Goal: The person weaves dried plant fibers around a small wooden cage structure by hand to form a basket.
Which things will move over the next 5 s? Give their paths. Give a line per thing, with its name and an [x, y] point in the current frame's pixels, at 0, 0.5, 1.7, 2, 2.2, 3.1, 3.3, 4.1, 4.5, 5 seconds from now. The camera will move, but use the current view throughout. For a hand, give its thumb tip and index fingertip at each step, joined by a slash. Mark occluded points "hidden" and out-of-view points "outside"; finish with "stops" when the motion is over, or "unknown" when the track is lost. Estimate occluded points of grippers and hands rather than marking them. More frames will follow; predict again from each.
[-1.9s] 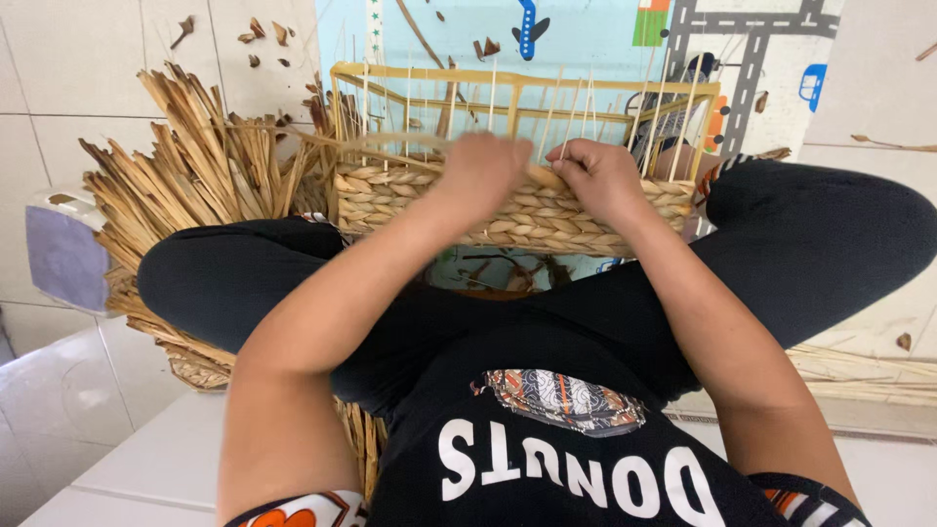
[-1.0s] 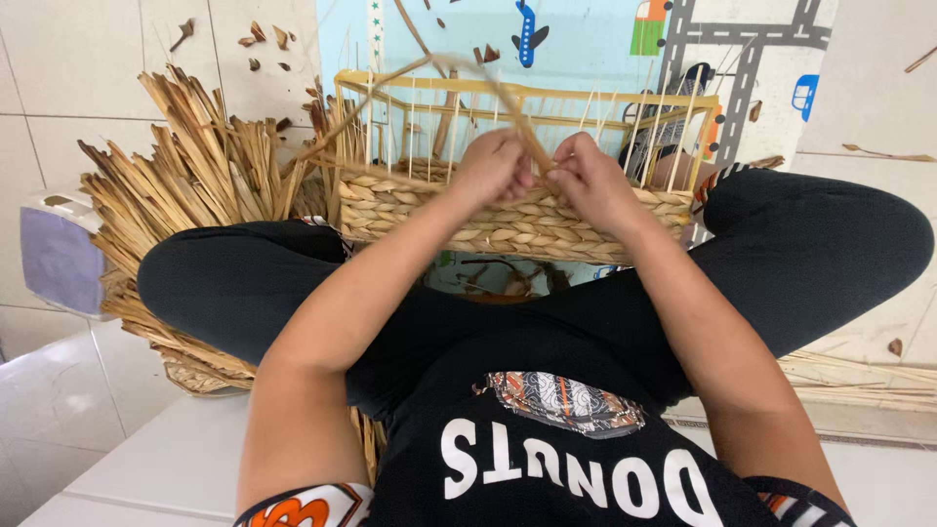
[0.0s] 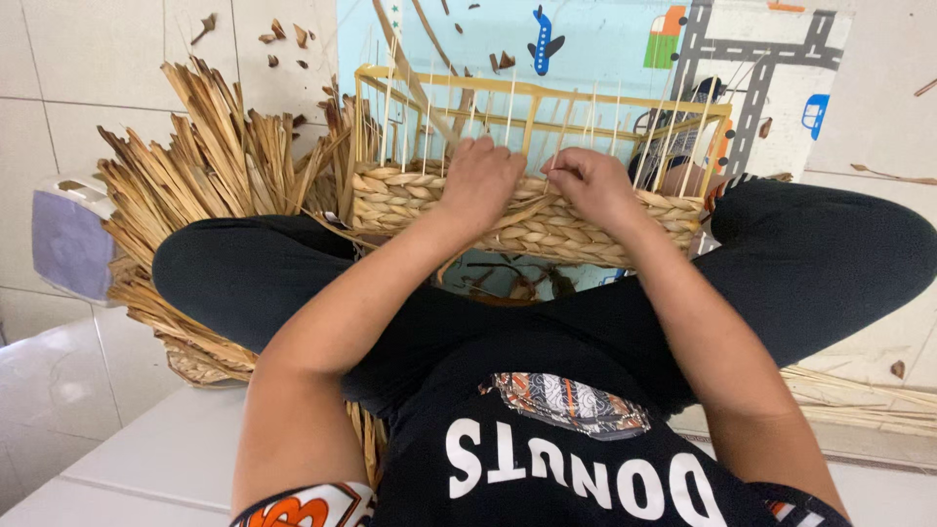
partly woven basket with yellow frame: [536, 170] [532, 167] [541, 170] [543, 171] [541, 171] [545, 171] [554, 166] [561, 163] stops
dried fiber strand: [417, 91] [420, 106] [472, 72] [525, 51] [578, 77] [452, 109] [499, 238] [474, 162] [438, 135] [492, 225]
left hand: [514, 169]/[515, 166] [513, 183]/[515, 168] [496, 200]/[490, 200] [531, 145]/[528, 132] [527, 161]/[531, 150] [402, 162]/[423, 161] [442, 190]/[445, 207] [432, 165]/[435, 152] [519, 162]/[521, 153] [515, 172]/[512, 161]
right hand: [550, 181]/[549, 180] [552, 167]/[550, 165] [536, 167]/[546, 161] [542, 163]/[546, 163] [535, 185]/[535, 185] [418, 235]/[420, 209] [530, 138]/[537, 132] [525, 181]/[532, 177] [541, 172]/[548, 168] [533, 179]/[529, 171]

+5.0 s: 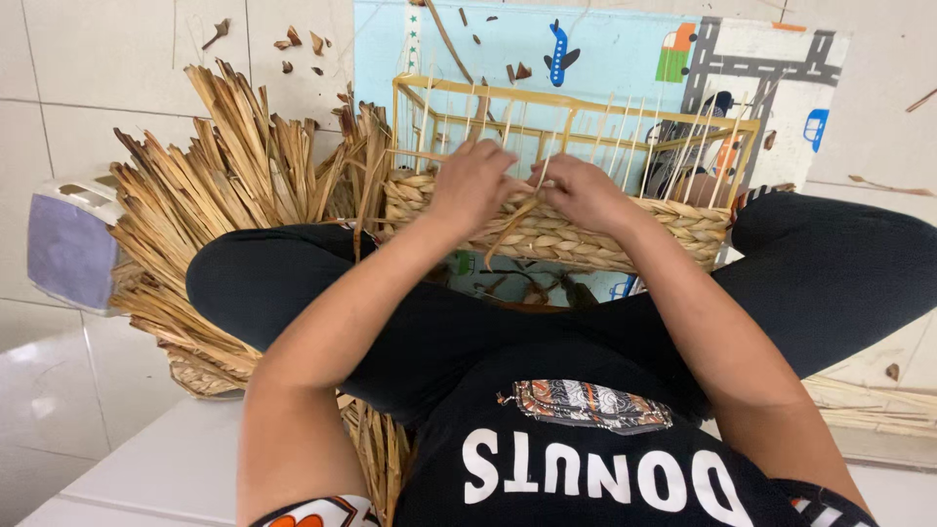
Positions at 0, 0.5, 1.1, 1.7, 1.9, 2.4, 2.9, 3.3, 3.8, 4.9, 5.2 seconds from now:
partly woven basket with yellow frame: [568, 176] [571, 178] [575, 174] [573, 173] [577, 175] [564, 167] [558, 170] [549, 166] [553, 161] [539, 187] [539, 187]
long dried fiber strand: hidden hidden hidden hidden hidden hidden hidden [198, 274] [196, 250] [368, 86] [362, 179]
dried fiber strand: [498, 234] [425, 181] [466, 144] [472, 153] [475, 166] [476, 220] [464, 224] [462, 222] [466, 214] [462, 231] [462, 231]
left hand: [523, 183]/[519, 172] [492, 197]/[501, 181] [443, 128]/[447, 125] [516, 168]/[519, 173] [510, 170]/[526, 176] [483, 191]/[488, 174] [167, 176]/[168, 179] [210, 265]/[202, 273] [211, 246]/[192, 253] [135, 124]/[138, 112] [505, 171]/[499, 141]
right hand: [539, 190]/[534, 182] [539, 170]/[537, 172] [524, 178]/[530, 179] [537, 181]/[539, 177] [533, 177]/[533, 179] [518, 164]/[516, 166] [521, 160]/[519, 160] [535, 150]/[536, 140] [555, 140]/[552, 135] [662, 59]/[644, 61] [533, 150]/[538, 133]

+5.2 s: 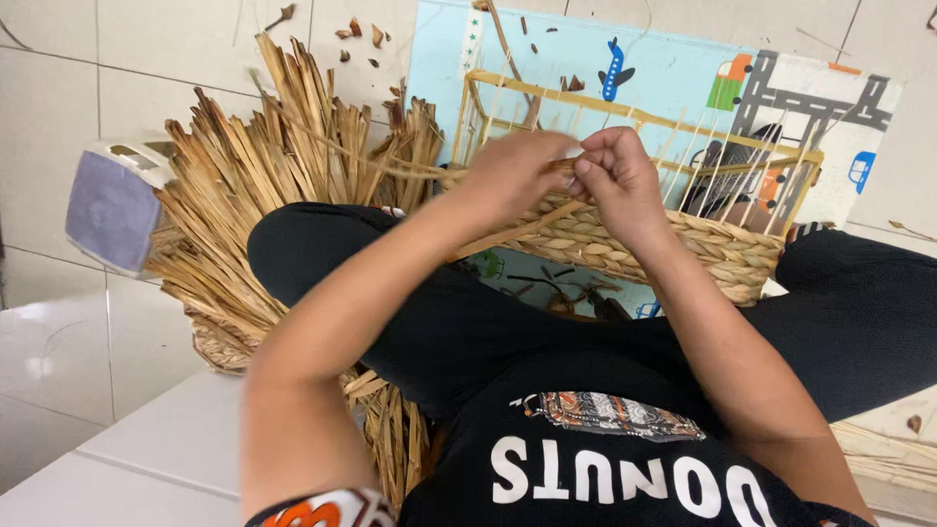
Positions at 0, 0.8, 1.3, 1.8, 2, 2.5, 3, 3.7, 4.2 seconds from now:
partly woven basket with yellow frame: [627, 190] [639, 187] [639, 192] [652, 192] [647, 196] [649, 192] [642, 195] [649, 195] [641, 193]
long dried fiber strand: [417, 171] [419, 162] [405, 172] [401, 165] [419, 183] [427, 225] [418, 169] [423, 116] [432, 93]
dried fiber strand: [520, 230] [538, 215] [540, 182] [535, 144] [548, 83] [468, 153] hidden hidden hidden
left hand: [561, 177]/[557, 147] [571, 211]/[559, 195] [539, 189]/[538, 182] [514, 144]/[510, 146] [557, 182]/[559, 178] [554, 179]/[553, 178] [503, 207]/[521, 187] [474, 174]/[475, 171] [523, 195]/[528, 201]
right hand: [588, 161]/[595, 145] [577, 203]/[578, 200] [578, 190]/[579, 191] [559, 193]/[564, 195] [574, 192]/[577, 191] [561, 197]/[561, 198] [564, 183]/[563, 184] [543, 193]/[552, 197] [550, 190]/[563, 188]

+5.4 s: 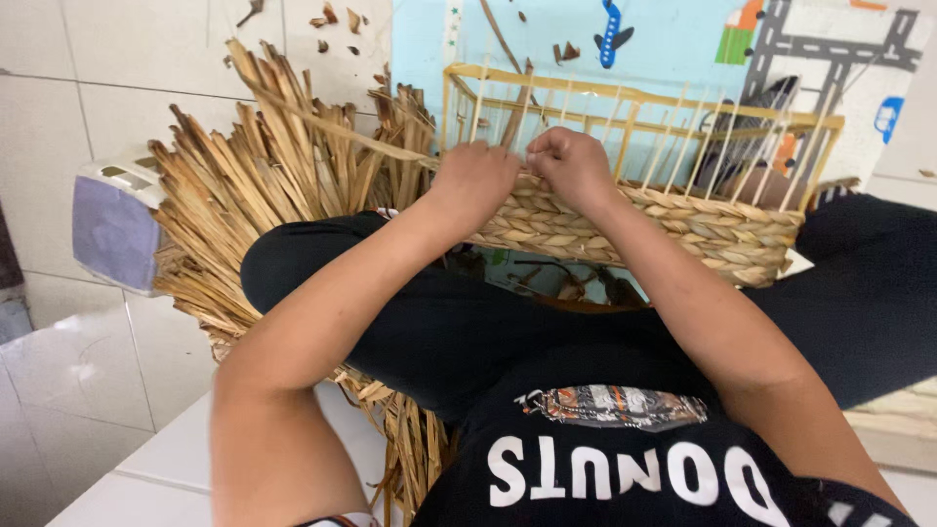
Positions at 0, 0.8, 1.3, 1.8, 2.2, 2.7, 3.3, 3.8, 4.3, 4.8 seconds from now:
long dried fiber strand: [384, 148] [357, 140] [371, 143] [392, 197] [399, 226] [389, 162] [391, 158] [374, 161] [376, 125] [365, 155]
left hand: [498, 184]/[501, 170] [448, 144]/[440, 138] [453, 144]/[457, 98] [506, 168]/[505, 160] [506, 181]/[509, 167] [486, 210]/[473, 180] [477, 205]/[480, 188] [477, 171]/[466, 167] [491, 171]/[489, 172] [490, 167]/[502, 135]
right hand: [531, 160]/[536, 157] [518, 169]/[529, 165] [522, 170]/[534, 171] [523, 180]/[530, 179] [512, 177]/[515, 171] [516, 159]/[510, 158] [520, 158]/[513, 158] [516, 156]/[529, 150] [505, 176]/[517, 176] [490, 172]/[490, 168]

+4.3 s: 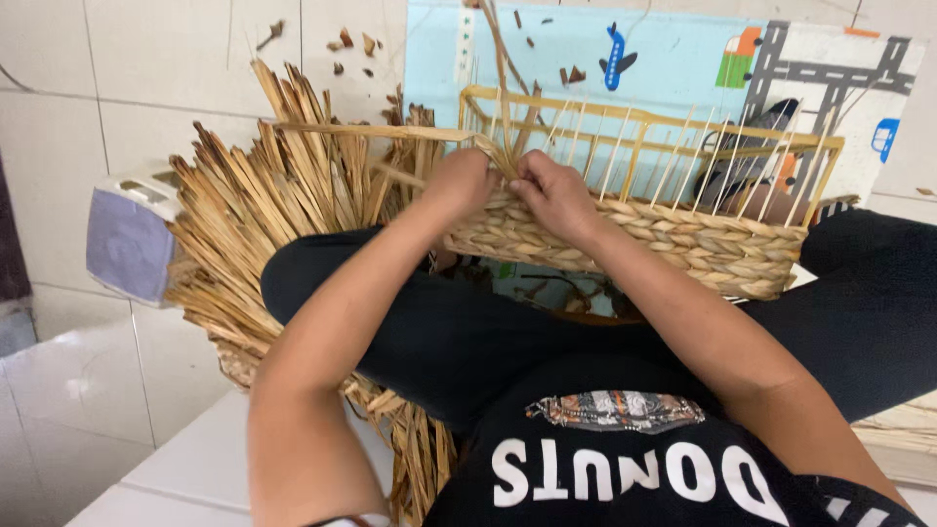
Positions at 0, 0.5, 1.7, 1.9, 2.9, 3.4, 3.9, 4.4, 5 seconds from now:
long dried fiber strand: [388, 132] [377, 161] [359, 166] [357, 167] [414, 131] [369, 173] [347, 166] [356, 110] [341, 85]
left hand: [499, 179]/[496, 180] [498, 175]/[511, 144] [467, 179]/[459, 172] [451, 166]/[454, 156] [476, 176]/[476, 172] [464, 191]/[453, 186] [445, 174]/[433, 172] [434, 161]/[421, 163] [451, 150]/[455, 145]
right hand: [512, 184]/[524, 184] [497, 181]/[497, 177] [499, 160]/[509, 160] [481, 178]/[485, 174] [485, 173]/[492, 174] [487, 164]/[484, 162] [468, 163]/[477, 156] [461, 164]/[469, 171] [462, 177]/[460, 177]

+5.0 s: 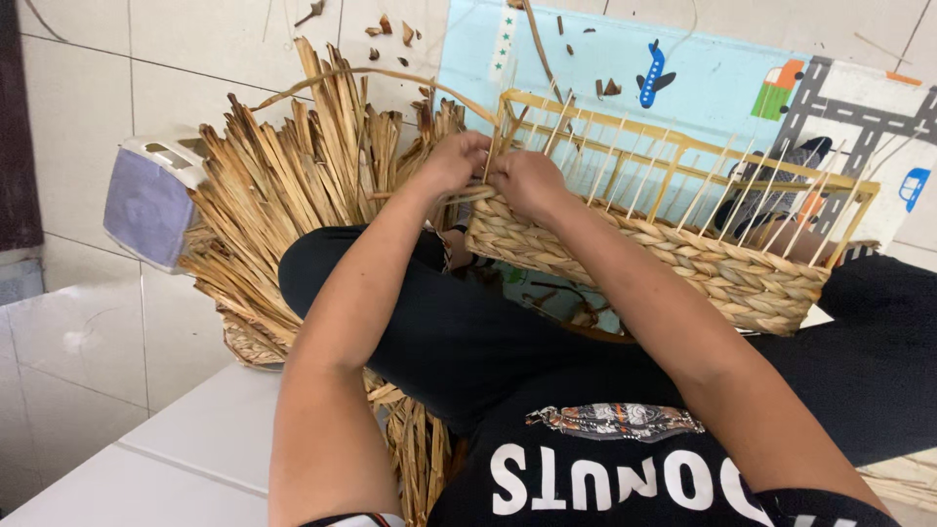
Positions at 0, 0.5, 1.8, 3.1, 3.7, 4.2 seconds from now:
partly woven basket with yellow frame: [666, 211] [661, 203] [663, 206] [669, 196] [694, 207] [674, 202]
long dried fiber strand: [384, 73] [376, 48] [326, 101] [668, 285] [695, 288] [646, 339]
left hand: [484, 151]/[488, 145] [474, 144]/[461, 144] [459, 180]/[464, 165] [558, 266]/[565, 236] [528, 212]/[506, 162] [524, 383]/[521, 354]
right hand: [493, 180]/[491, 179] [497, 181]/[483, 160] [491, 167]/[488, 158] [831, 221]/[832, 208] [835, 272]/[847, 268] [802, 257]/[816, 249]

